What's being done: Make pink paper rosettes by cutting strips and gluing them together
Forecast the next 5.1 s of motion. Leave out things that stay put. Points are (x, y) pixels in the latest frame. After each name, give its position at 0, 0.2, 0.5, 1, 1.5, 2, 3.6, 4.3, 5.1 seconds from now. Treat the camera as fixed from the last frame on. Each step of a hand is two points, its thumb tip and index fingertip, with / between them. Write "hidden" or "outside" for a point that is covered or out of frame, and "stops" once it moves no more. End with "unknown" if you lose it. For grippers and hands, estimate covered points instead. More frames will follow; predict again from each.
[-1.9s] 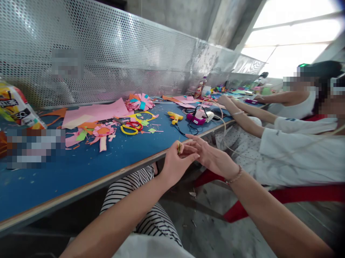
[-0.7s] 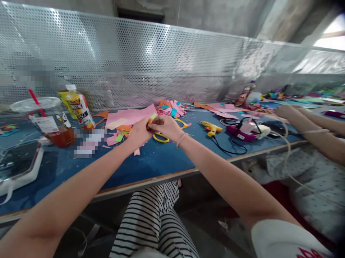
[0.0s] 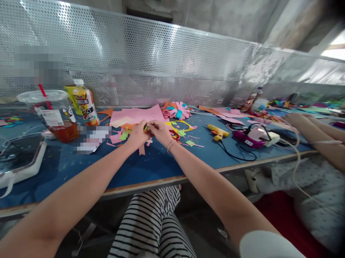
yellow hot glue gun: (218, 133) (218, 133) (218, 133) (218, 133) (218, 133) (218, 133) (222, 88) (173, 115) (171, 116)
orange and green paper strip: (147, 128) (149, 128) (155, 125) (156, 125) (154, 125) (154, 126) (151, 126) stops
left hand: (148, 133)/(146, 130) (150, 134)/(148, 131) (149, 136)/(151, 135) (147, 123)/(148, 128) (150, 124)/(149, 130) (127, 126)/(122, 125) (151, 127)/(148, 129) stops
right hand: (148, 125)/(147, 128) (151, 123)/(151, 126) (159, 117)/(161, 120) (159, 120)/(161, 120) (154, 124)/(156, 122) (153, 126)/(155, 125) (211, 100)/(213, 102) (171, 125)/(178, 116) (172, 125)/(176, 117)

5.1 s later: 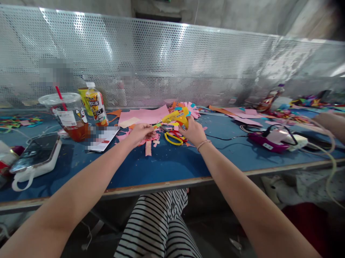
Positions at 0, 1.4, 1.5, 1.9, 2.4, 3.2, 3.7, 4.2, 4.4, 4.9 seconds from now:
yellow hot glue gun: (178, 117) (210, 128) (210, 130) (214, 132) stops
orange and green paper strip: (156, 126) (164, 130) (165, 130) (163, 130) (163, 130) (164, 132) (164, 132) (162, 130) (159, 126) (158, 125)
small green paper square: (200, 145) (200, 145) (200, 145) (200, 145) (200, 145) (198, 145) (199, 146) (190, 133) (179, 119) (162, 129)
left hand: (157, 128)/(154, 130) (163, 132)/(157, 132) (164, 133)/(159, 132) (163, 133)/(158, 132) (163, 132)/(158, 132) (162, 134)/(158, 133) (162, 134)/(158, 133) (161, 133)/(157, 132) (159, 129)/(156, 128) (159, 126)/(155, 126)
right hand: (179, 126)/(184, 118) (211, 129)/(216, 127) (213, 131)/(220, 127) (197, 145)/(201, 146) (197, 145)/(199, 145) (200, 145)/(204, 145) (198, 149)/(202, 147) (194, 132)/(195, 132) (179, 119)/(176, 120) (164, 131)/(164, 126)

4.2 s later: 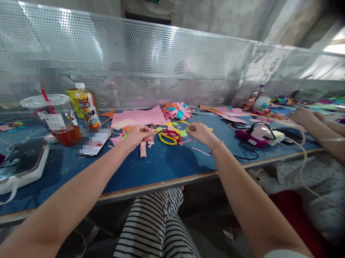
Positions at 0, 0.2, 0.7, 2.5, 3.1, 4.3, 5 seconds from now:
small green paper square: (183, 133) (172, 119) (156, 130) (158, 128) stops
left hand: (155, 133)/(151, 133) (153, 129)/(150, 128) (153, 127)/(149, 127) stops
right hand: (187, 131)/(188, 131) (172, 119)/(170, 120) (158, 131)/(158, 126) (159, 129)/(163, 127) (158, 130)/(160, 126) stops

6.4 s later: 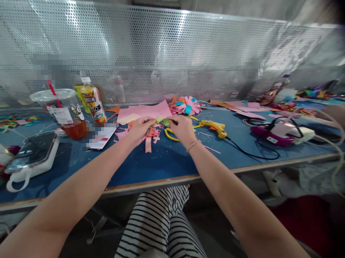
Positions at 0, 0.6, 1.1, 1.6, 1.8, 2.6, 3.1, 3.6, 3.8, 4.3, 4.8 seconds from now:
pink paper rosette with orange center: (151, 133) (151, 133) (150, 132) (155, 137) (156, 140) (150, 115) (149, 114) (150, 114) (141, 105) (146, 111) (151, 115)
orange and green paper strip: (158, 120) (154, 120) (162, 122) (170, 121) (172, 119) (164, 125) (176, 118) (173, 118) (184, 116) (163, 123) (162, 127)
small green paper square: (166, 123) (157, 119) (166, 127) (172, 125) (175, 124) hidden hidden hidden hidden hidden hidden
left hand: (157, 121)/(157, 122) (156, 119)/(154, 119) (152, 133)/(143, 132) (153, 137)/(151, 127) (153, 136)/(152, 131) (147, 116)/(141, 112) (147, 114)/(140, 111) (147, 114)/(141, 109) (137, 107)/(130, 104) (144, 110)/(137, 107) (149, 115)/(145, 110)
right hand: (171, 120)/(166, 119) (160, 122)/(159, 123) (163, 121)/(165, 124) (168, 118)/(170, 121) (171, 116)/(173, 118) (161, 125)/(165, 124) (175, 116)/(178, 116) (173, 119)/(175, 116) (183, 117)/(185, 115) (163, 123)/(166, 123) (161, 129)/(161, 122)

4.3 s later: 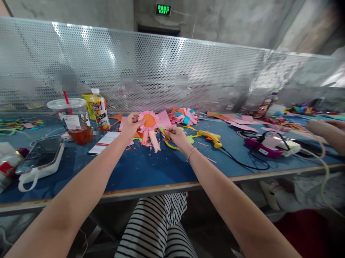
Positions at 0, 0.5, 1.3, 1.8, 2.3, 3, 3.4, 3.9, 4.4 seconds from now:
pink paper rosette with orange center: (149, 121) (153, 125) (152, 123) (155, 124) (156, 125) (158, 127) (159, 133) (157, 132) (156, 133)
orange and green paper strip: (163, 132) (162, 136) (161, 135) (163, 137) (165, 138) hidden hidden hidden hidden
left hand: (146, 120)/(140, 117) (151, 124)/(148, 120) (149, 123)/(144, 119) (151, 124)/(147, 119) (153, 125)/(149, 120) (154, 130)/(153, 125) (150, 131)/(154, 133) stops
right hand: (163, 132)/(166, 132) (161, 138)/(161, 131) (166, 141)/(163, 127) (163, 131)/(163, 127) (162, 134)/(162, 129) (165, 131)/(166, 124) (169, 136)/(164, 124) (170, 135)/(164, 120) (167, 138)/(158, 127)

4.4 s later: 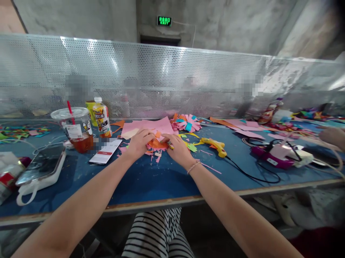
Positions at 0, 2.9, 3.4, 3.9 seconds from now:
pink paper rosette with orange center: (157, 142) (150, 128) (150, 130) (148, 130)
left hand: (150, 140)/(154, 141) (146, 132)/(146, 132) (148, 134)/(146, 131) (147, 135)/(145, 131)
right hand: (169, 148)/(159, 136) (158, 139)/(157, 138) (154, 139)/(155, 137) (154, 139)/(155, 139)

